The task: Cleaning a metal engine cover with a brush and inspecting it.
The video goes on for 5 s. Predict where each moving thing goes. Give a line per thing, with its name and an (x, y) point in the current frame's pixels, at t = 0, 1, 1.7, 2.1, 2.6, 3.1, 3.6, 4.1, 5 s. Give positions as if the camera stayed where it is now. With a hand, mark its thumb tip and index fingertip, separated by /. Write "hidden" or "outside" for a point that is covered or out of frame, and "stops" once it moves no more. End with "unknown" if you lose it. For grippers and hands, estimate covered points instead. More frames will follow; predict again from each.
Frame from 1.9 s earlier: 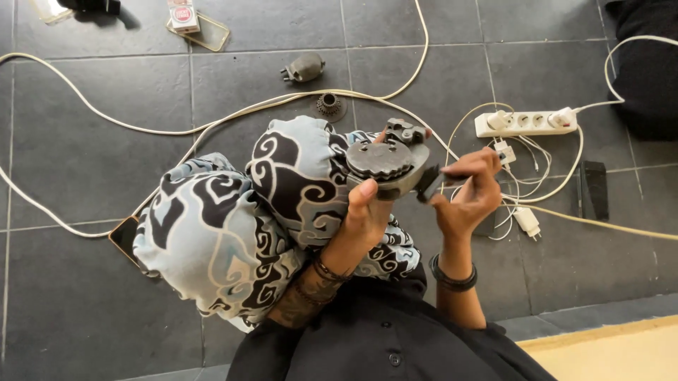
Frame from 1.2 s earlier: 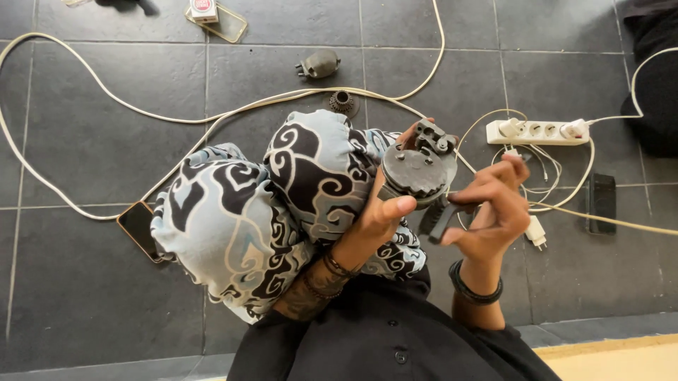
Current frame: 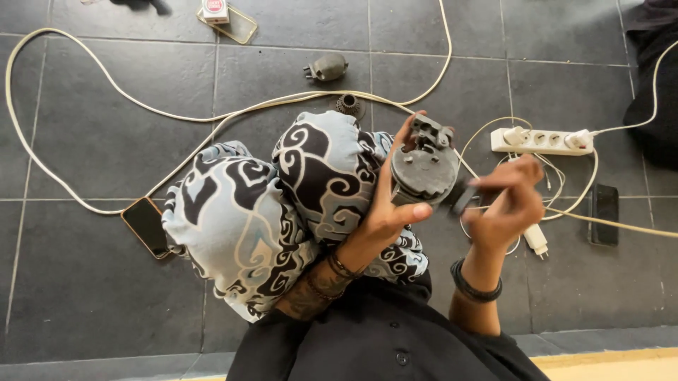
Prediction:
black cleaning brush: (463, 197) (470, 192) (459, 211) (472, 201) (472, 201) (474, 201) (480, 194) (468, 201) (473, 196)
left hand: (429, 217)/(420, 115) (433, 209)/(394, 109) (429, 181)/(386, 111) (434, 186)/(382, 110) (439, 188)/(389, 113) (447, 189)/(387, 109) (448, 190)/(386, 109) (442, 186)/(388, 113) (443, 186)/(388, 114)
right hand: (455, 222)/(471, 187) (472, 213)/(479, 180) (454, 237)/(478, 200) (468, 224)/(494, 194) (469, 225)/(490, 195) (469, 225)/(488, 191) (476, 209)/(489, 185) (470, 222)/(483, 194) (472, 212)/(488, 190)

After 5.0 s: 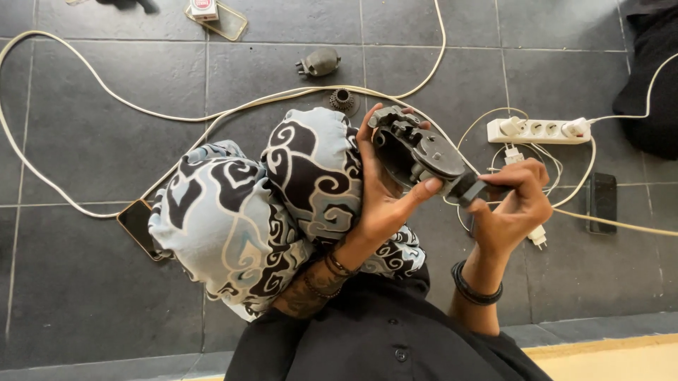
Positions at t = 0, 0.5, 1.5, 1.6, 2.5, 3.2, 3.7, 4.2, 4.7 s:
black cleaning brush: (468, 189) (464, 196) (466, 194) (479, 196) (459, 194) (449, 201) (471, 187) (450, 197) (469, 185)
right hand: (468, 206)/(484, 183) (465, 215)/(482, 187) (471, 196)/(459, 199) (488, 205)/(492, 187) (453, 222)/(472, 195) (447, 224)/(460, 201) (466, 211)/(489, 184) (445, 221)/(463, 196) (470, 209)/(485, 182)

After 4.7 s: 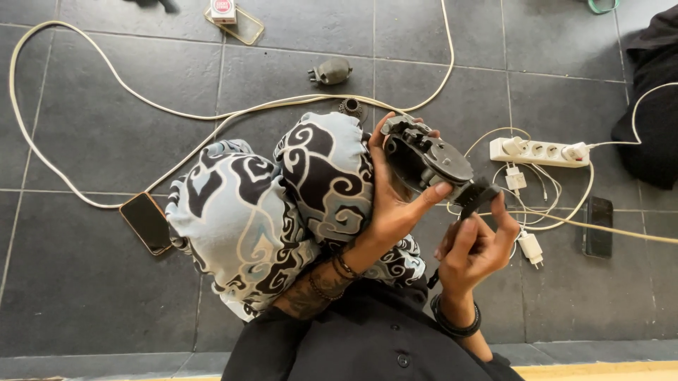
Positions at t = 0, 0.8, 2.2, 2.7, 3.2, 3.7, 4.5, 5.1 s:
grey metal engine cover: (426, 157) (424, 155) (435, 152) (434, 151) (437, 151) (436, 151) (437, 159) (432, 197)
black cleaning brush: (476, 198) (453, 212) (495, 189) (472, 204) (471, 205) (465, 209) (494, 192) (472, 223)
left hand: (451, 186)/(391, 115) (450, 183)/(390, 114) (457, 181)/(415, 109) (454, 180)/(411, 108) (455, 181)/(413, 110) (454, 183)/(415, 109) (428, 172)/(424, 120) (410, 162)/(435, 129)
right hand: (476, 221)/(491, 196) (452, 232)/(464, 211) (494, 208)/(514, 183) (470, 224)/(483, 206) (472, 224)/(485, 206) (461, 231)/(480, 206) (491, 208)/(515, 181) (462, 233)/(489, 214)

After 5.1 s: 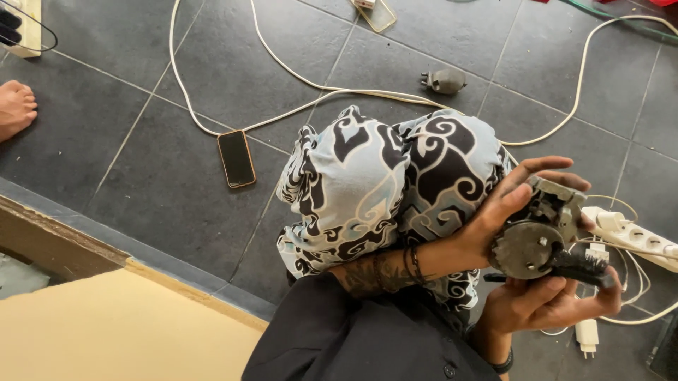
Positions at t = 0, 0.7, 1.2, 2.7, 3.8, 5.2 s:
grey metal engine cover: (536, 231) (541, 240) (559, 245) (532, 226) (525, 226) (445, 169)
black cleaning brush: (582, 270) (579, 271) (625, 309) (559, 265) (518, 262) (472, 207)
left hand: (528, 189)/(568, 166) (545, 186)/(573, 195) (511, 218)/(568, 147) (548, 256)/(568, 217) (536, 266)/(563, 203) (437, 132)/(455, 114)
right hand: (566, 276)/(607, 268) (560, 321)/(571, 252) (503, 294)/(608, 278) (558, 282)/(579, 274) (525, 279)/(536, 269) (479, 208)/(476, 189)

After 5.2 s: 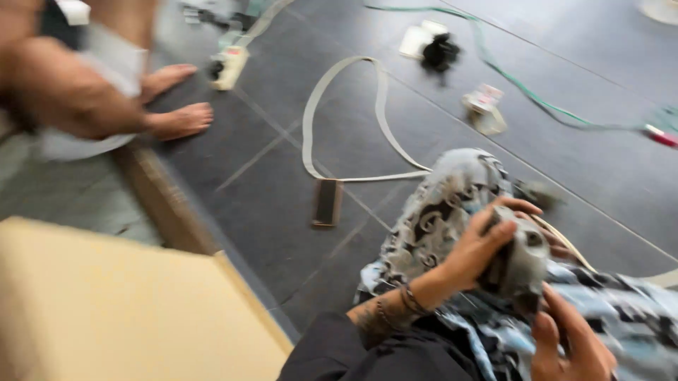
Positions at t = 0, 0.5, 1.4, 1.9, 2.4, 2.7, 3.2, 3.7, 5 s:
grey metal engine cover: (516, 259) (550, 273) (525, 257) (507, 287) (515, 318) (517, 325) (515, 310) (507, 307) (523, 325)
black cleaning brush: (540, 307) (620, 295) (626, 262) (565, 339) (565, 362) (562, 360) (529, 368) (510, 369) (547, 367)
left hand: (513, 223)/(535, 213) (545, 222)/(582, 229) (526, 212)/(558, 228) (506, 246)/(541, 250) (495, 271)/(528, 264) (494, 280)/(535, 261) (502, 259)/(549, 270) (483, 255)/(534, 259) (538, 363)/(519, 301)
right hand: (548, 310)/(548, 290) (603, 286)/(619, 288) (616, 244)/(620, 262) (559, 333)/(566, 329) (546, 366)/(566, 350) (555, 372)/(573, 354) outside/(545, 369) outside/(533, 368) outside/(568, 379)

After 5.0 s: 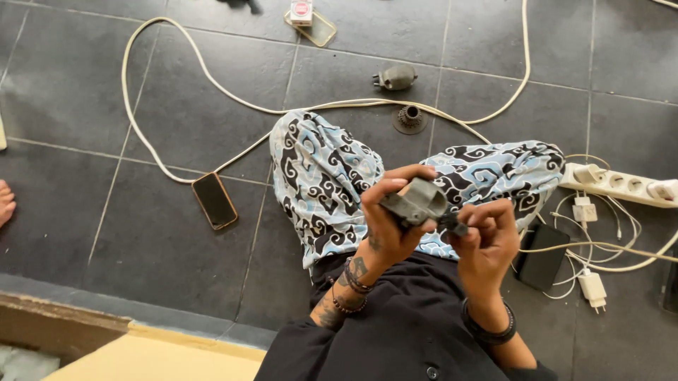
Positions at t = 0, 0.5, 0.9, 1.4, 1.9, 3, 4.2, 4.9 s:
grey metal engine cover: (416, 203) (436, 207) (439, 218) (432, 211) (427, 194) (419, 214) (423, 209) (426, 206)
black cleaning brush: (453, 224) (472, 236) (474, 241) (473, 232) (449, 224) (463, 230) (471, 222) (447, 254)
left hand: (439, 229)/(405, 184) (453, 227)/(430, 184) (454, 243)/(432, 194) (441, 233)/(423, 187) (438, 213)/(418, 168) (387, 187)/(423, 159) (404, 180)/(429, 150) (412, 190)/(432, 147)
right hand: (472, 230)/(472, 223) (484, 232)/(484, 233) (483, 240)/(490, 242) (476, 243)/(489, 240) (454, 232)/(463, 231) (465, 243)/(467, 218) (471, 239)/(490, 212) (445, 272)/(461, 236)

